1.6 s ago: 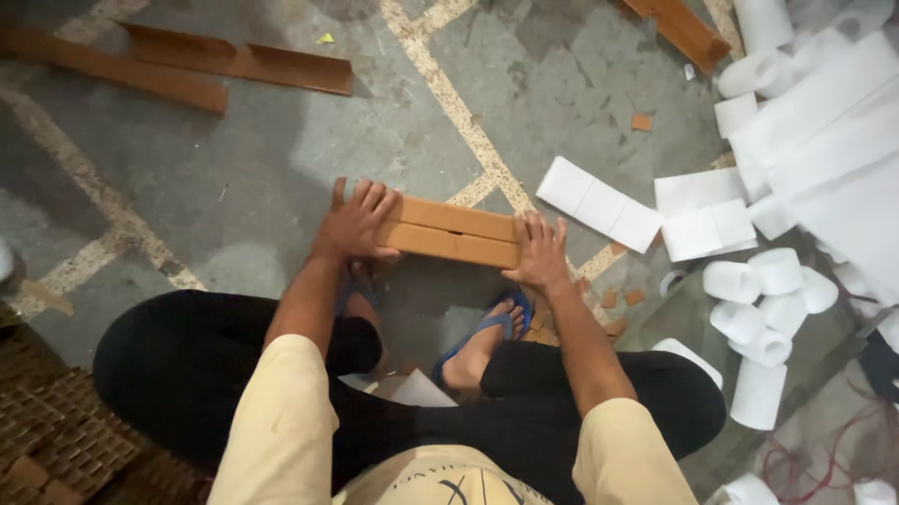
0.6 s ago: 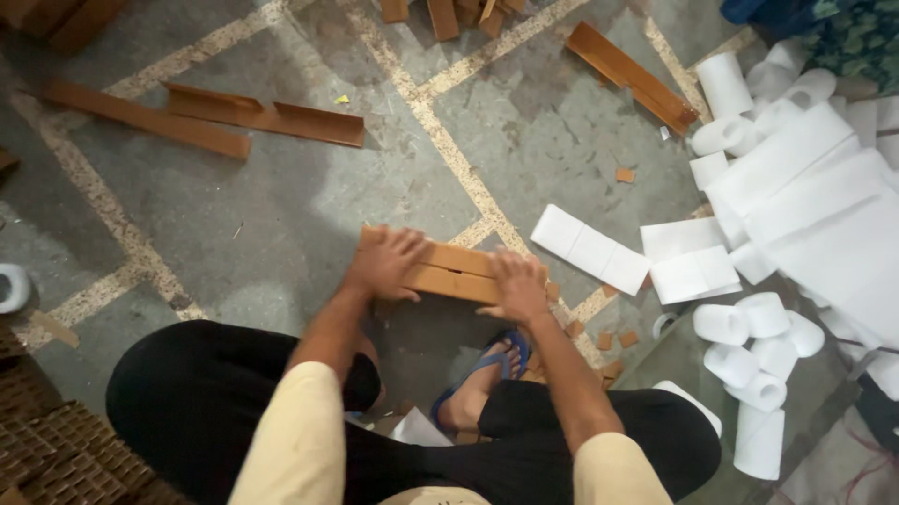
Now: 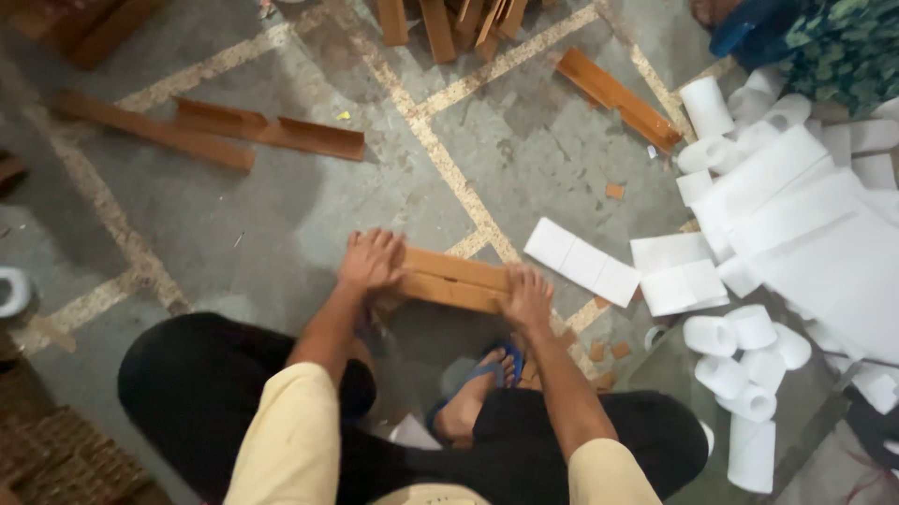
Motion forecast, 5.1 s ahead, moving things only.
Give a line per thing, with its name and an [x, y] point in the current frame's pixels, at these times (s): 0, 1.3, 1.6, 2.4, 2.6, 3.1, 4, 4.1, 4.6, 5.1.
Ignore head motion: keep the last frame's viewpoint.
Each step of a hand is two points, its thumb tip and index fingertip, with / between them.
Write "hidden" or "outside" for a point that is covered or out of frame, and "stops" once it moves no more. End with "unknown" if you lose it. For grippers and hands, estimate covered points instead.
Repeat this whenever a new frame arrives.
brown honeycomb cardboard block: [452, 281] [448, 272] [451, 279] [452, 258] [448, 264] [445, 276] [445, 266] [446, 258] stops
left hand: [410, 275]/[400, 235] [475, 236]/[464, 208] [467, 266]/[465, 265] [377, 232]/[361, 225] [438, 241]/[426, 220] [450, 254]/[436, 246] [392, 229]/[375, 212] [405, 231]/[386, 211] [457, 240]/[447, 221] [395, 219]/[371, 197]
right hand: [492, 295]/[510, 261] [468, 274]/[465, 255] [551, 255]/[563, 259] [537, 268]/[552, 265] [486, 260]/[504, 243] [455, 256]/[471, 236] [502, 255]/[523, 237] [494, 253]/[515, 235] [465, 238]/[478, 221] [509, 250]/[525, 232]

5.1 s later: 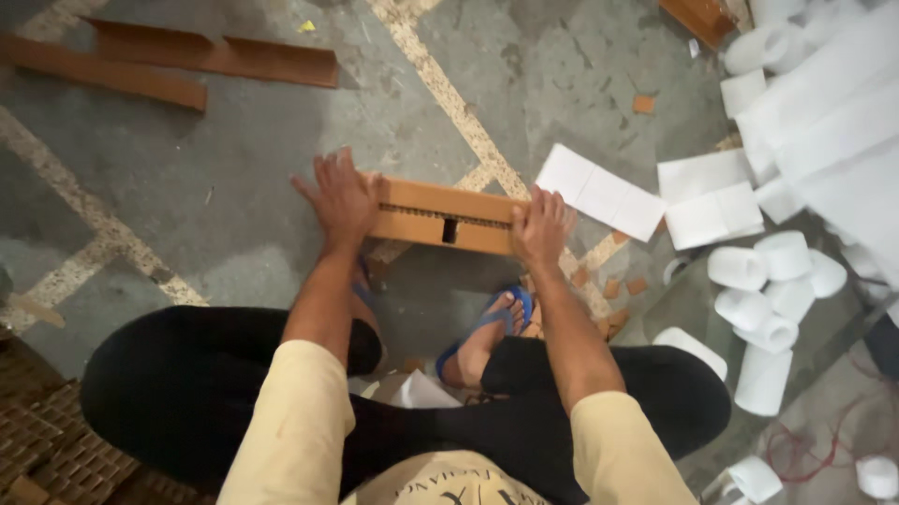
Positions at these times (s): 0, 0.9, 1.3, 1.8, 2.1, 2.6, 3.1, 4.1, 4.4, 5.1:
brown honeycomb cardboard block: [448, 216] [449, 210] [443, 216] [435, 225] [436, 219] [434, 199] [433, 204] outside outside outside
left hand: [380, 177]/[349, 150] [327, 186]/[338, 195] [378, 210]/[348, 180] [426, 256]/[435, 195] [427, 255]/[433, 190] [356, 234]/[348, 163] [403, 242]/[434, 178] outside outside outside
right hand: [513, 207]/[531, 185] [573, 215]/[547, 218] [519, 229]/[555, 209] [456, 266]/[473, 201] [458, 258]/[474, 196] [530, 251]/[543, 191] [538, 250]/[563, 185] [483, 133]/[475, 62] [484, 156]/[476, 92] [471, 203]/[459, 146]

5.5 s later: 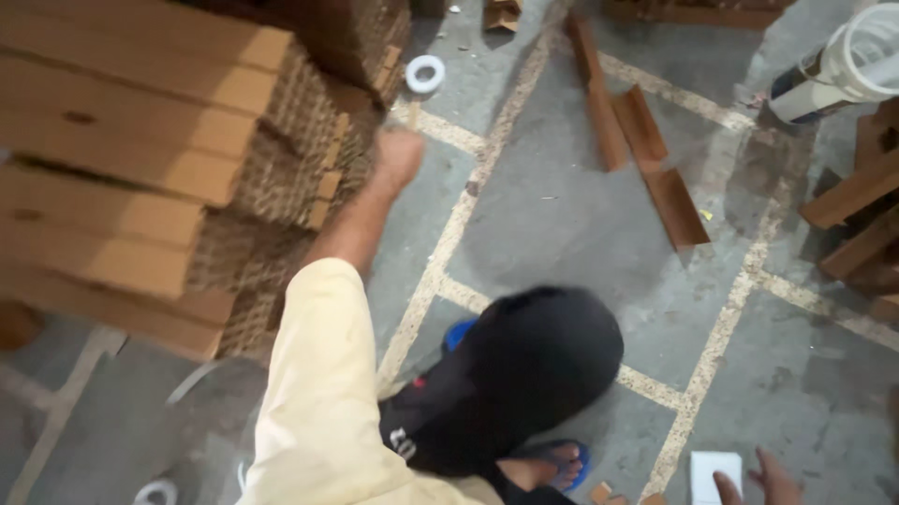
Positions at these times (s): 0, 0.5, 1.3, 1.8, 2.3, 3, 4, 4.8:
brown honeycomb cardboard block: hidden hidden [389, 164] [464, 210] [821, 320] [623, 397] [657, 374] [649, 378]
notched brown cardboard angle strip: [874, 454] [874, 454] [874, 454] [874, 454] [874, 454] [874, 454] [846, 474] [825, 484]
plain brown cardboard angle strip: hidden hidden hidden outside outside outside [875, 452] [885, 503]
left hand: [410, 147]/[409, 148] [461, 105]/[457, 101] [484, 239]/[493, 228] [475, 260]/[529, 231] [752, 307]/[843, 195] [706, 331]/[768, 277] [666, 448]/[679, 407] [665, 454]/[679, 415]
right hand: [710, 456]/[755, 430] [674, 471]/[699, 445] [660, 486]/[693, 461] [657, 489]/[691, 462] [655, 439]/[758, 432] [605, 448]/[664, 428] outside outside

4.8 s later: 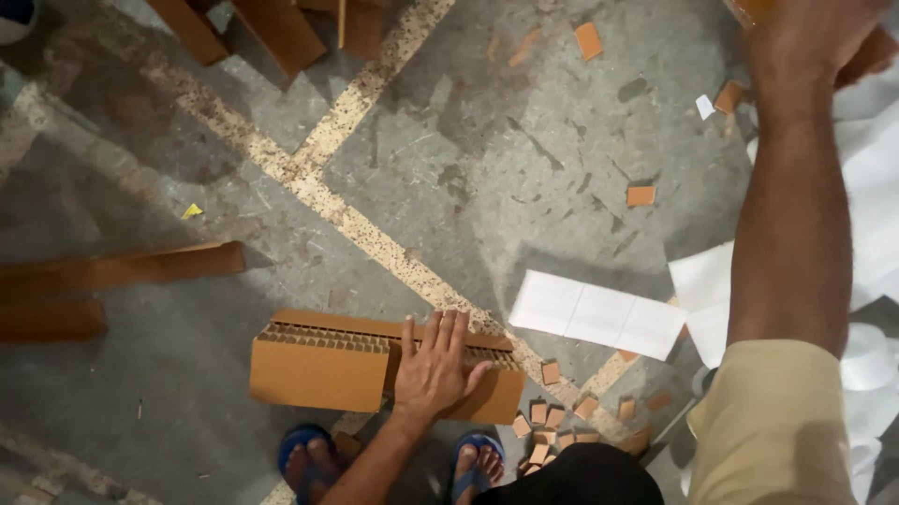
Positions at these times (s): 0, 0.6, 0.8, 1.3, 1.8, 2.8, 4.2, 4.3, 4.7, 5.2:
brown honeycomb cardboard block: [388, 369] [394, 373] [396, 368] [404, 369] [429, 396] stops
notched brown cardboard angle strip: [623, 114] [606, 183] [479, 308] [498, 306] stops
plain brown cardboard angle strip: [648, 115] [676, 248] [573, 424] outside outside [316, 501] outside outside outside outside
left hand: [489, 359]/[460, 308] [493, 367]/[466, 317] [492, 375]/[473, 337] [386, 407]/[371, 359] outside outside outside outside outside/[421, 503] outside
right hand: [762, 52]/[813, 17] [722, 303]/[751, 259] [651, 429]/[665, 376] outside outside outside/[428, 494] [439, 500]/[433, 483] [443, 501]/[437, 489] outside outside

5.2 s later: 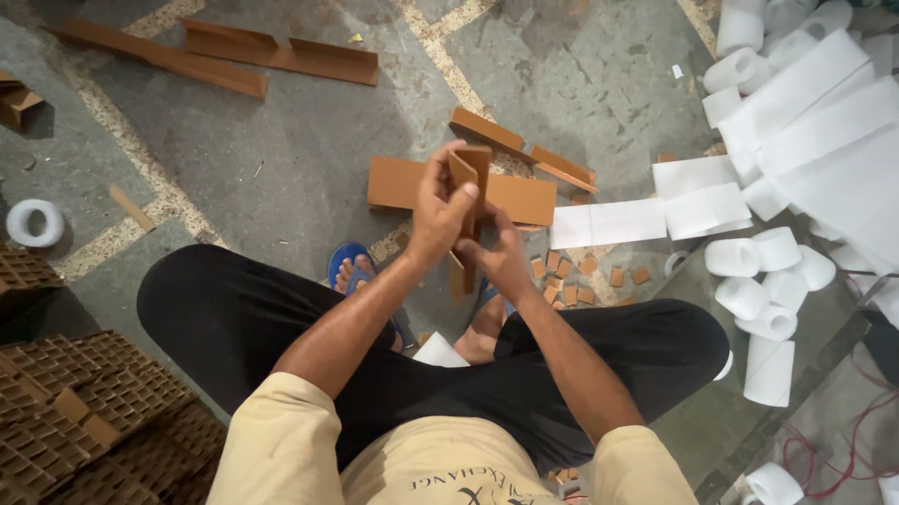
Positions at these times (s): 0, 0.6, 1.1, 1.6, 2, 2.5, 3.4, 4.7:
brown honeycomb cardboard block: [462, 192] [462, 192] [462, 192] [459, 205] [457, 216] [450, 233] [458, 227] [457, 240]
plain brown cardboard angle strip: [466, 217] [416, 211] [463, 145] [460, 174] [460, 186] [454, 210] [460, 204] [459, 218]
left hand: [468, 185]/[458, 139] [368, 133]/[378, 88] [356, 110]/[329, 84] [440, 227]/[439, 159] [422, 209]/[444, 173] [424, 227]/[436, 193] [371, 167]/[368, 166] [443, 237]/[453, 200]
right hand: [465, 240]/[477, 202] [453, 264]/[438, 243] [492, 183]/[502, 150] [473, 203]/[487, 160] [477, 246]/[486, 184] [470, 244]/[480, 199] [555, 207]/[556, 209] [475, 265]/[485, 202]

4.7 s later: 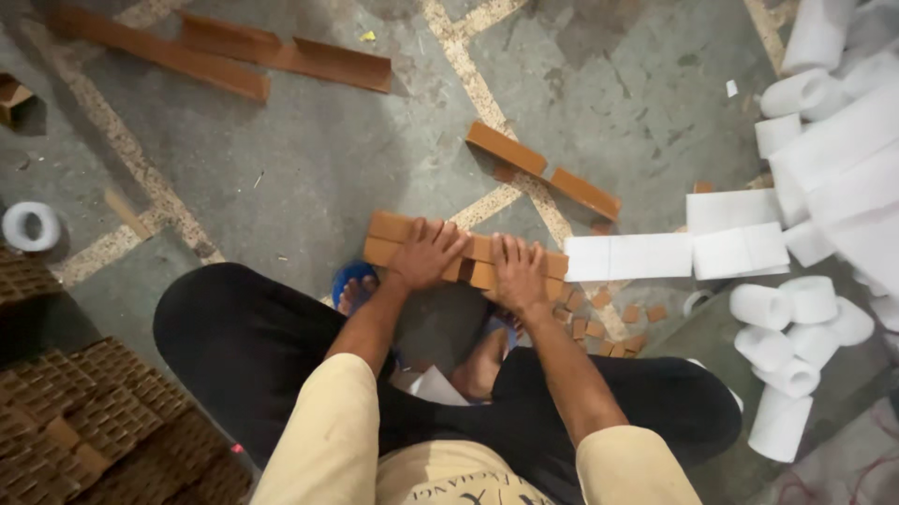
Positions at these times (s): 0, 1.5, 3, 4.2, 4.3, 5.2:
brown honeycomb cardboard block: [465, 267] [470, 260] [472, 246] [471, 228] [470, 225] [476, 231]
plain brown cardboard angle strip: [469, 245] [472, 236] [475, 224] [475, 205] [475, 202] [480, 213]
left hand: [451, 265]/[466, 229] [447, 261]/[470, 230] [461, 255]/[470, 210] unknown
right hand: [482, 292]/[498, 231] [515, 228]/[525, 213] [492, 274]/[487, 217] [498, 258]/[486, 205] [495, 258]/[483, 205] [498, 270]/[485, 225]

